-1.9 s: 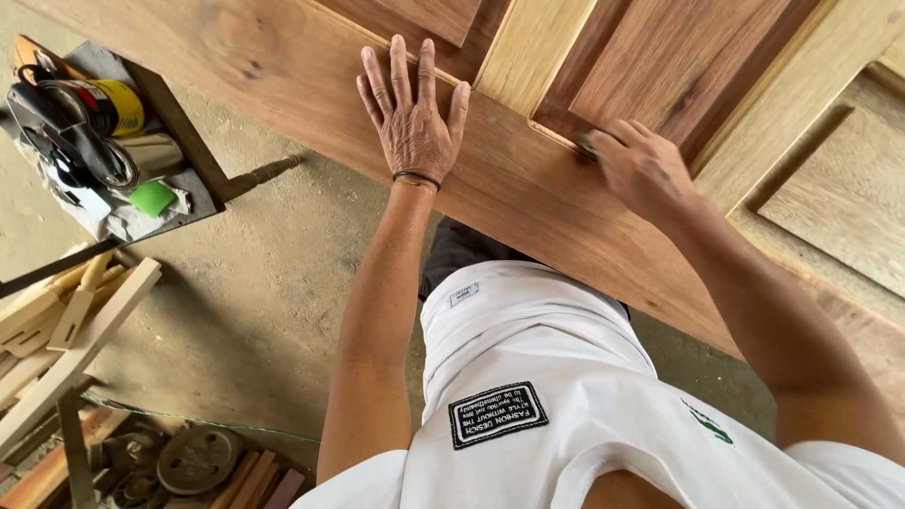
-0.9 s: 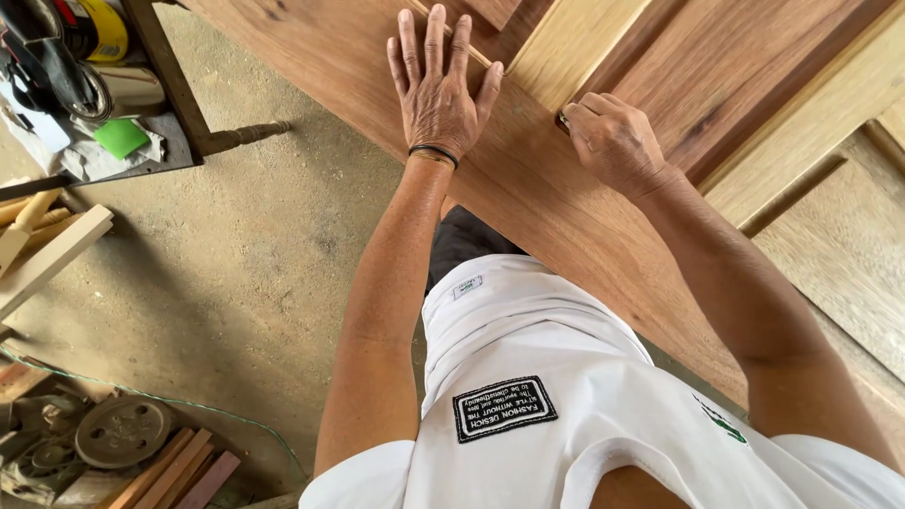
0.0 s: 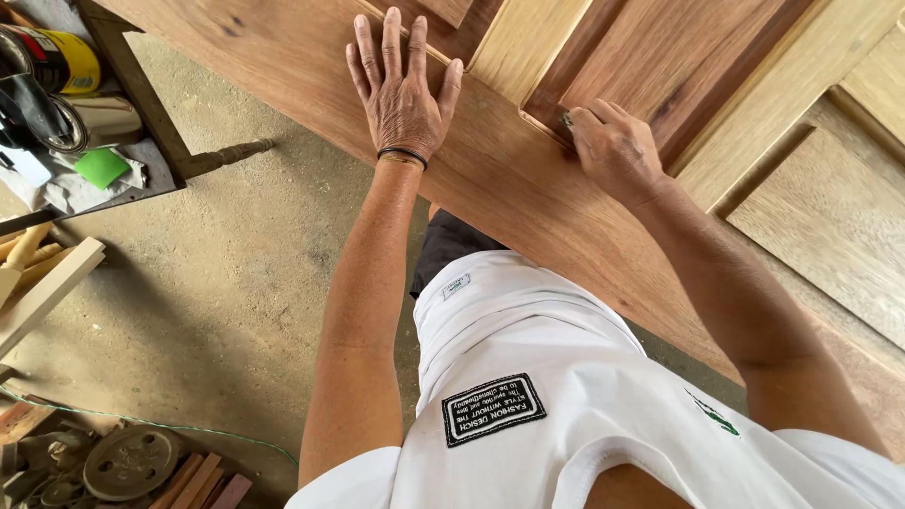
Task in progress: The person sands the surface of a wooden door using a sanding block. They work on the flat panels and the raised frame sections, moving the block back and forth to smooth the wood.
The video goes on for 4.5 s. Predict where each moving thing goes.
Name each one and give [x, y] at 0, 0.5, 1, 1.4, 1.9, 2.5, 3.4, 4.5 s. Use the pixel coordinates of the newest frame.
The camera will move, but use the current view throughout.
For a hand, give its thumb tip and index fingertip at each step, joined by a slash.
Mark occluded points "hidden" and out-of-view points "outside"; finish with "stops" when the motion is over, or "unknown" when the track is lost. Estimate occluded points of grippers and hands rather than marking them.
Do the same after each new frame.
dark folded sandpaper pad: [568, 122] [607, 148] [612, 150] [599, 145] [574, 144] [536, 111] [554, 130] hidden
right hand: [582, 122]/[585, 134] [611, 143]/[613, 150] [611, 149]/[613, 147] [597, 141]/[597, 136] [576, 138]/[576, 137] [542, 104]/[547, 116] [562, 127]/[557, 131] [616, 144]/[613, 156]

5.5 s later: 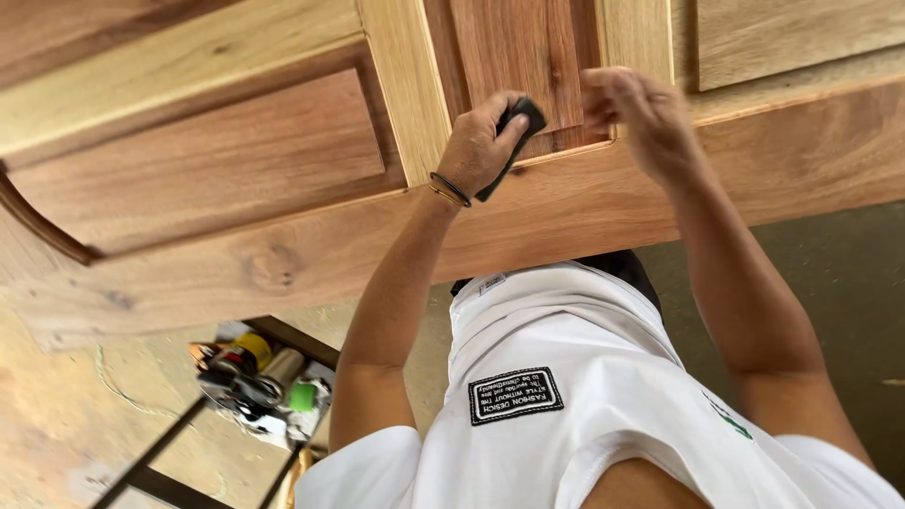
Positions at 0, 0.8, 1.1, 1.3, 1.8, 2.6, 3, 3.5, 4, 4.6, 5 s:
dark folded sandpaper pad: [518, 133] [534, 127] [528, 136] [529, 135] [529, 135] [544, 137] [530, 125] [536, 128] [590, 114] [567, 122] [552, 128]
left hand: [526, 120]/[532, 103] [544, 127]/[537, 118] [547, 142]/[533, 129] [535, 150]/[540, 116] [539, 143]/[535, 135] [559, 136]/[545, 135] [582, 133]/[568, 132] [582, 129]/[571, 129] [603, 121]/[588, 118] [592, 105]/[584, 109] [597, 123]/[588, 122]
right hand: [611, 82]/[580, 89] [672, 147]/[713, 121] stops

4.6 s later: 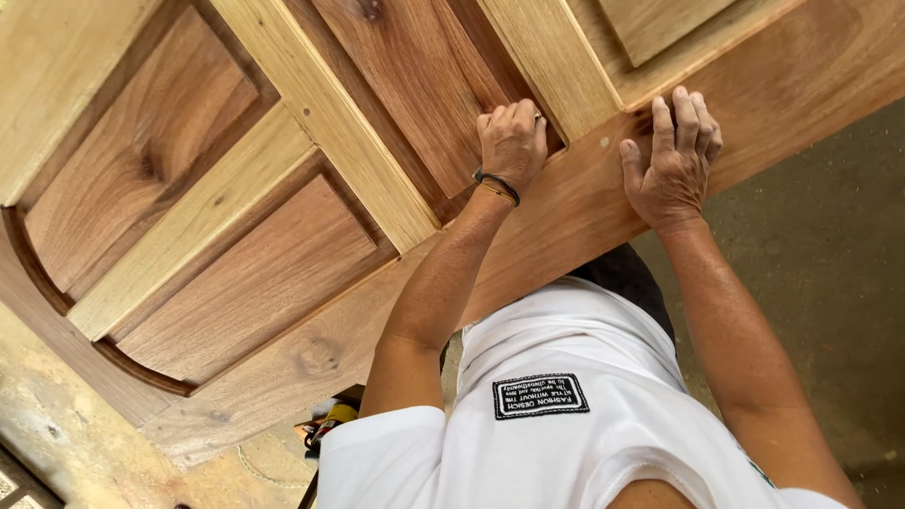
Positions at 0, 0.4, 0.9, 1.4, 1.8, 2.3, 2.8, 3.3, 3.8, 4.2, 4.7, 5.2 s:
dark folded sandpaper pad: [522, 147] [511, 157] [473, 176] [435, 197] [434, 195] [442, 186] [463, 171] [457, 181] [457, 182] [457, 185] [472, 167] [477, 164]
left hand: [541, 122]/[533, 129] [551, 136]/[542, 139] [538, 140]/[531, 155] [504, 161]/[499, 163] [506, 158]/[504, 154] [514, 155]/[509, 155] [535, 142]/[529, 144] [527, 146]/[522, 155] [527, 145]/[522, 153] [527, 146]/[520, 152] [547, 143]/[539, 142] [549, 140]/[542, 137]

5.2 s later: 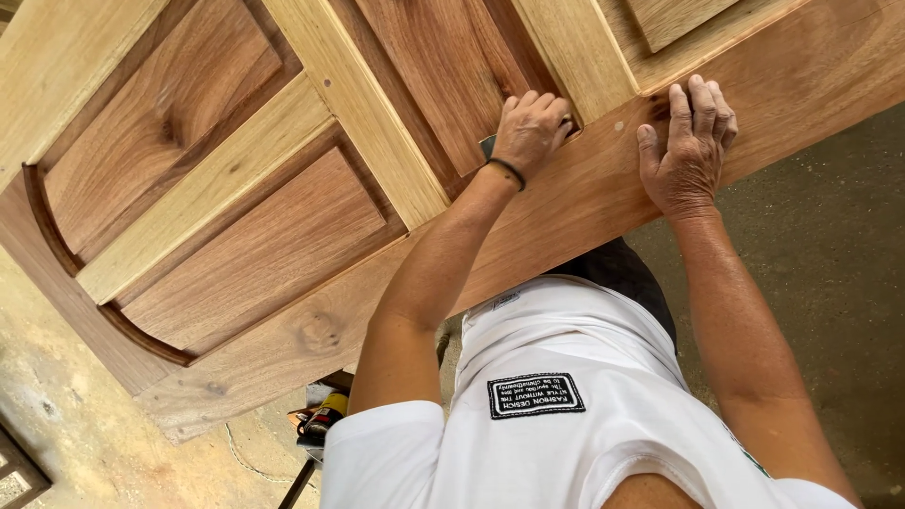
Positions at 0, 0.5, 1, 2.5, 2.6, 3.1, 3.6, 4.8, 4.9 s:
dark folded sandpaper pad: [491, 146] [469, 160] [507, 165] [544, 127] [522, 146] [496, 159] [489, 125] [531, 146] [529, 138]
left hand: [563, 125]/[556, 121] [542, 131]/[533, 131] [518, 167]/[512, 149] [555, 156]/[561, 132] [541, 164]/[546, 140] [514, 176]/[513, 158] [515, 126]/[501, 92] [560, 119]/[529, 100] [562, 121]/[530, 101]
right hand: [642, 126]/[673, 88] [644, 128]/[674, 91] [644, 128]/[673, 90] [644, 129]/[673, 89] [643, 128]/[673, 89] [644, 132]/[673, 89] [644, 127]/[674, 86] [641, 155]/[670, 97] [641, 155]/[671, 96]

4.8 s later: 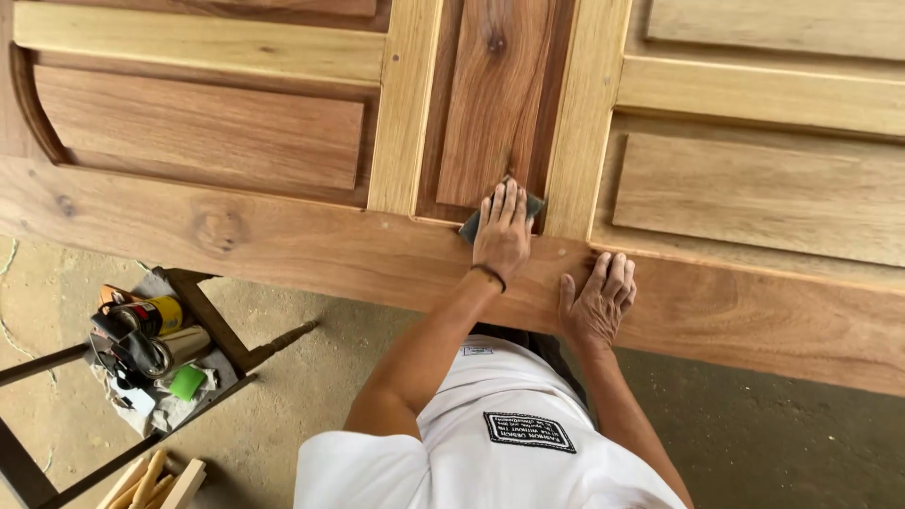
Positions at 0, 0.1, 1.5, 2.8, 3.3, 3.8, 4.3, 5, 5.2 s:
dark folded sandpaper pad: [502, 215] [504, 208] [502, 161] [459, 212] outside [462, 185] outside [502, 141] [537, 6]
left hand: [533, 212]/[524, 183] [533, 215]/[524, 184] [529, 169]/[518, 142] [485, 213]/[475, 185] outside [484, 183]/[480, 152] outside [527, 144]/[527, 109] [567, 7]/outside

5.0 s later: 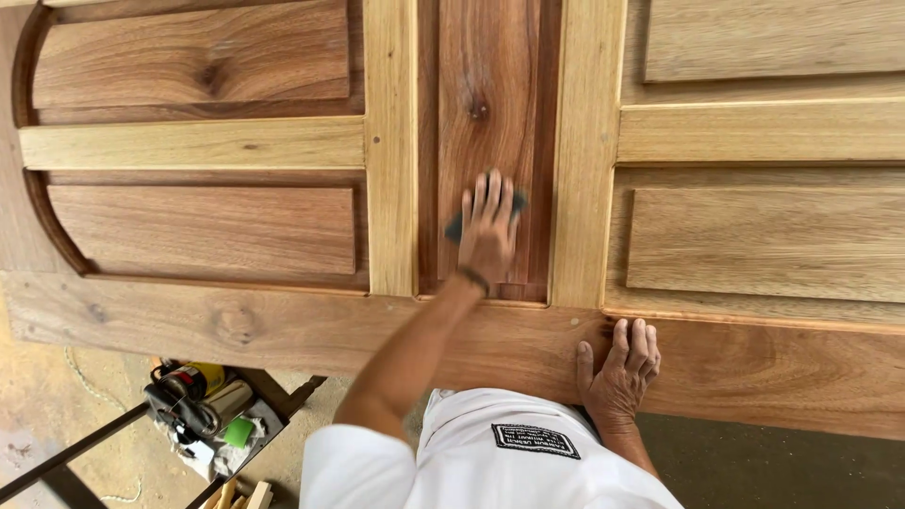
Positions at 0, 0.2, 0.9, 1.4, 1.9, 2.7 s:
dark folded sandpaper pad: [485, 215] [507, 59] [498, 265] [508, 53] [486, 315] [505, 287]
left hand: [513, 213]/[507, 180] [540, 55]/[528, 21] [527, 274]/[528, 242] [549, 56]/[537, 24] [509, 330]/[519, 303] [541, 300]/[538, 270]

